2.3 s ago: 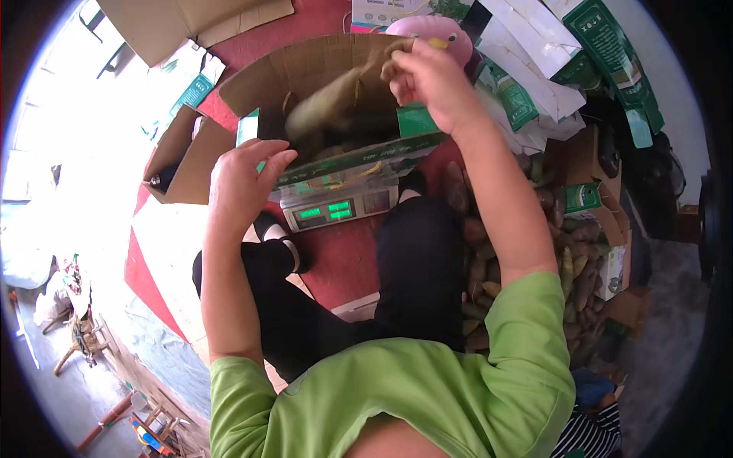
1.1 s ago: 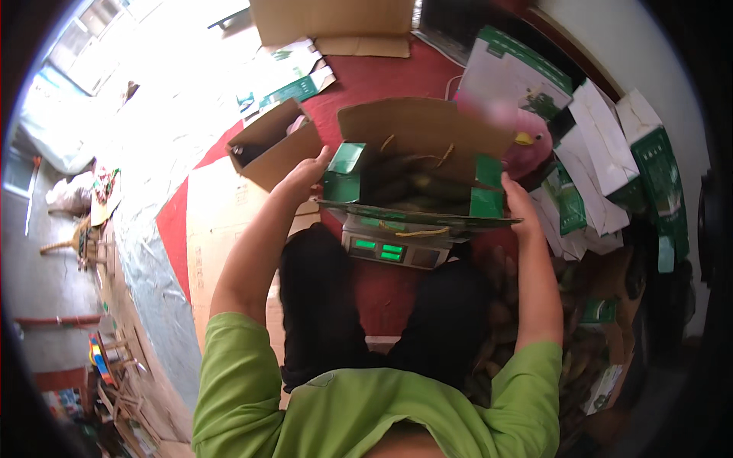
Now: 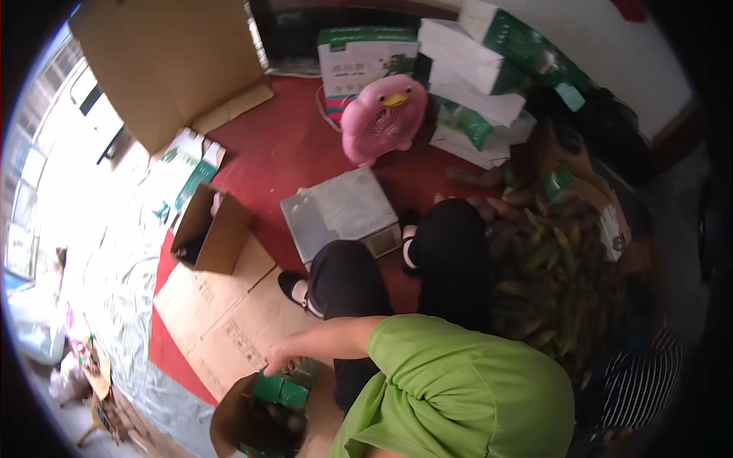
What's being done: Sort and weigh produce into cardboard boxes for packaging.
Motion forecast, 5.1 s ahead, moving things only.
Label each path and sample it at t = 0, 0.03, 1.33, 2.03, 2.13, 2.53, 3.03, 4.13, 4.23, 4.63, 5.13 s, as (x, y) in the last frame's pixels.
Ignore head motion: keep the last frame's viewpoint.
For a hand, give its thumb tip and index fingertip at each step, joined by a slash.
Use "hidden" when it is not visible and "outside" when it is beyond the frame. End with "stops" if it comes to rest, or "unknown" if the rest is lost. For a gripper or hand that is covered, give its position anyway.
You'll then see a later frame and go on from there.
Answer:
green and white cardboard gift box: (269, 412) (269, 416) hidden hidden hidden hidden (310, 371) stops
green and white cardboard gift box: (521, 48) (521, 48) (532, 53) (524, 45) (527, 42) (514, 38) (499, 40) (447, 109) (430, 127) (396, 148) (355, 173)
left hand: (224, 433)/(233, 428) (221, 429)/(229, 424) (372, 201)/(378, 188) (369, 216)/(371, 204) (368, 216)/(371, 204) (368, 218)/(370, 206) (374, 218)/(376, 206) (276, 217)/(274, 197) (271, 213)/(277, 202) (265, 198)/(269, 197) (242, 221)/(245, 218)
right hand: (269, 375)/(279, 372) (267, 371)/(275, 369) (557, 99)/(564, 95) (548, 95)/(547, 90) (543, 90)/(542, 85) (552, 72)/(541, 69) (538, 52)/(535, 50) (515, 64)/(489, 52) (482, 64)/(460, 61) (323, 121)/(325, 131) (382, 133)/(376, 108)

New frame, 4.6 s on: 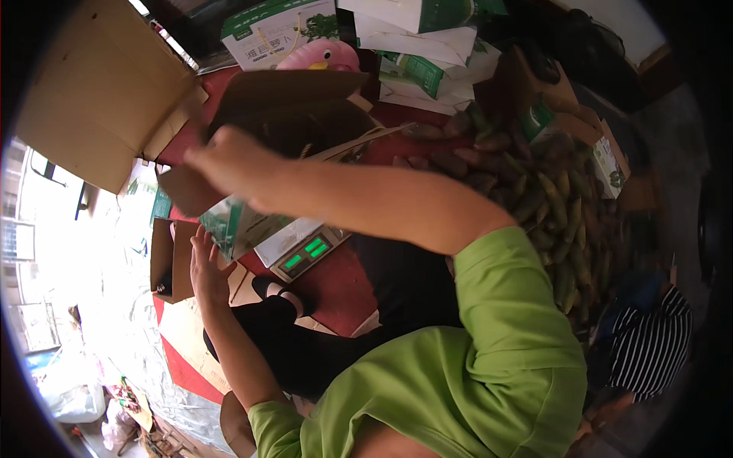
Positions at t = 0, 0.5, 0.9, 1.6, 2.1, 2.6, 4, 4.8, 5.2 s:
green and white cardboard gift box: (281, 155) (244, 198) (249, 201) (269, 198) (274, 190) (272, 181) (265, 188) (272, 195) (281, 193)
long green radish: (474, 206) (474, 206) (474, 206) (474, 206) (474, 206) (480, 205) (262, 205) hidden hidden
dark green radish: hidden hidden hidden hidden hidden hidden hidden (491, 202) (463, 198)
left hand: (191, 236)/(202, 225) (191, 251)/(195, 244) (142, 296)/(141, 286) (232, 246)/(236, 226) (236, 250)/(245, 223) (237, 249)/(245, 227) (248, 242)/(257, 217) stops
right hand: (192, 157)/(207, 159) (263, 140)/(246, 114) (291, 172)/(290, 172) (292, 203)/(295, 199) (462, 178)/(476, 176) (470, 205)/(485, 209) (285, 182)/(277, 181) (421, 220)/(420, 210) (457, 241)/(452, 233)

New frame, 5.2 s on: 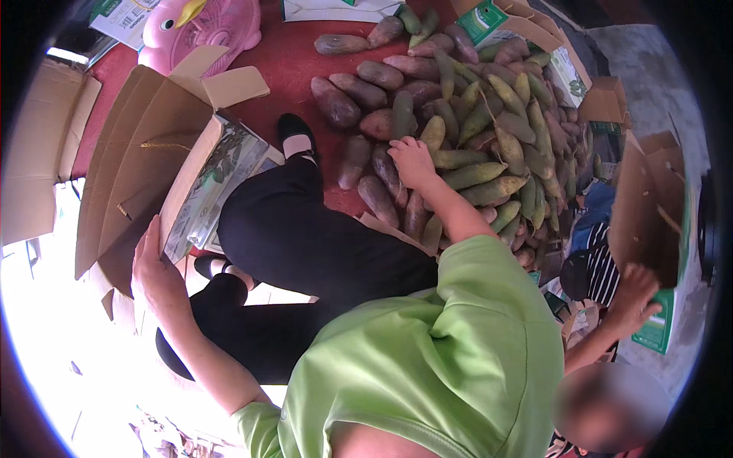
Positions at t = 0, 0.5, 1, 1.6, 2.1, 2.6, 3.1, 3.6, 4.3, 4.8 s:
green and white cardboard gift box: (170, 177) (166, 175) (153, 189) (148, 195) (145, 196) (158, 185) (160, 180) (154, 186) (140, 194) (149, 194)
dark green radish: (402, 117) (394, 128) (358, 156) (358, 156) (358, 156) (358, 156) (404, 154) (403, 153) (110, 72) (146, 154)
green radish with long root: (515, 128) (515, 128) (439, 85) (274, 39) (165, 181) (202, 147) stops
left hand: (153, 252)/(153, 218) (157, 258)/(154, 217) (163, 251)/(161, 219) (166, 247)/(161, 218) (161, 255)/(160, 222) (157, 257)/(160, 219) (152, 252)/(155, 217) (161, 252)/(159, 217) (168, 240)/(162, 217) (163, 246)/(162, 216)
right hand: (402, 163)/(394, 154) (398, 130)/(419, 114) (407, 128)/(399, 119) (295, 65)/(279, 19) (181, 149)/(167, 146) (249, 55)/(236, 42) (419, 145)/(406, 132) (406, 155)/(394, 144) (139, 104)/(113, 45) (132, 217)/(114, 191)

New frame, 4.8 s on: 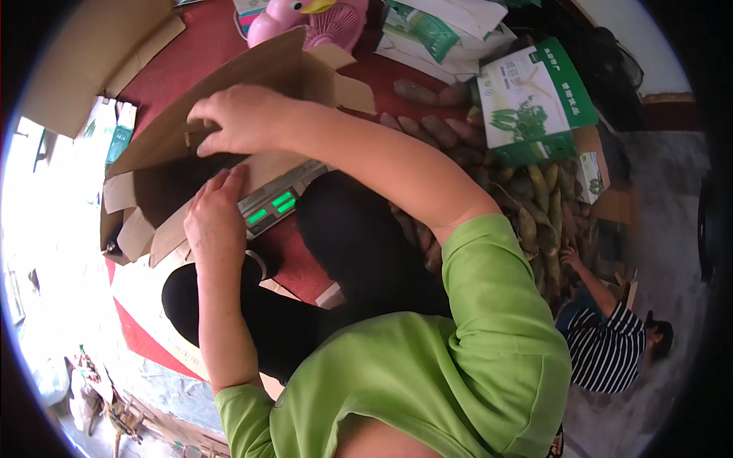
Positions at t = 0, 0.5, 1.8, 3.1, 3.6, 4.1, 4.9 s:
green and white cardboard gift box: (536, 103) (536, 103) (536, 103) (536, 103) (526, 105) (533, 111) (625, 39)
dark green radish: (271, 106) (237, 151) stops
green radish: hidden hidden (475, 210) (257, 144) hidden hidden hidden
right hand: (212, 153)/(201, 121) (452, 136)/(451, 123) (465, 216)/(466, 200) (362, 98)/(363, 83) (496, 158)/(511, 153) (530, 143)/(529, 144) (653, 114)/(651, 103)

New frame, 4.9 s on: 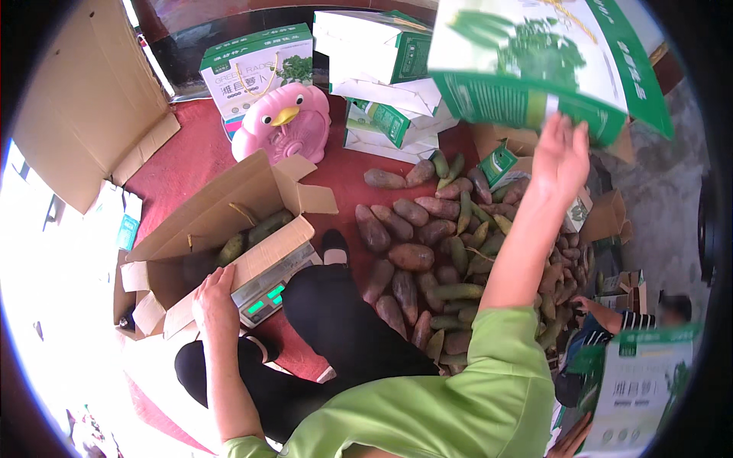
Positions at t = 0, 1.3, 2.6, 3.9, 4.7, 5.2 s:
green and white cardboard gift box: (223, 240) (247, 237) (226, 246) (241, 237) (227, 244) (224, 250)
long green radish: (458, 292) (458, 292) (413, 196) (253, 234) stops
yellow-green radish with thin root: hidden hidden hidden hidden (444, 260) (302, 170)
right hand: (584, 125)/(580, 116) (425, 292)/(428, 284) (430, 200)/(444, 175) (466, 312)/(464, 299) (437, 273)/(443, 249) (270, 167)/(266, 112)

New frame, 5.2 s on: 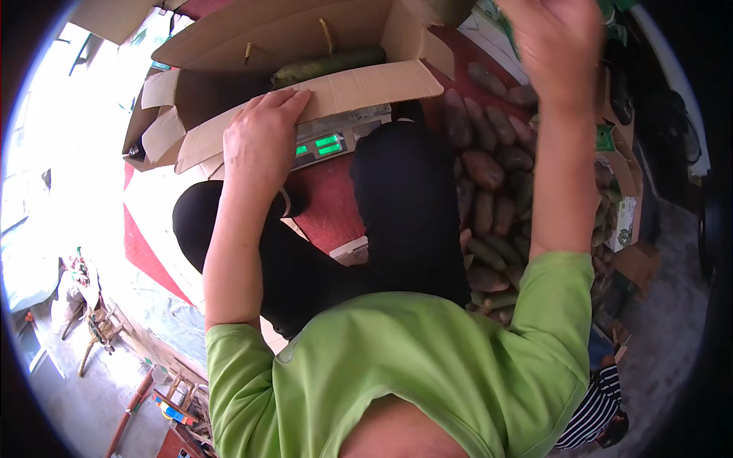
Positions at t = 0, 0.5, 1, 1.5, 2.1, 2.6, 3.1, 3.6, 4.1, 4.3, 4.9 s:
green and white cardboard gift box: (292, 69) (284, 74) (298, 77) (296, 69) (291, 77) (290, 78) (288, 79) (286, 83) (298, 78) (291, 81) (287, 74)
yellow-green radish with thin root: (449, 11) (277, 76) stops
plump green radish: hidden hidden hidden hidden (484, 242) (518, 42) (332, 63) stops
left hand: (283, 121)/(298, 95) (279, 120)/(298, 94) (273, 116)/(291, 88) (265, 111)/(280, 84) (276, 113)/(290, 88) (272, 118)/(288, 94) (271, 116)/(286, 92) (268, 114)/(280, 90) (269, 117)/(283, 89) (265, 120)/(278, 93) (270, 118)/(282, 97)
right hand: outside (403, 28)/(407, 0) (486, 187)/(489, 179) (475, 236)/(474, 225) (479, 234)/(488, 213) (517, 62)/(542, 28) (412, 36)/(424, 4) (448, 229)/(455, 221) (449, 245)/(453, 235) (458, 252)/(459, 239) (471, 233)/(480, 218)

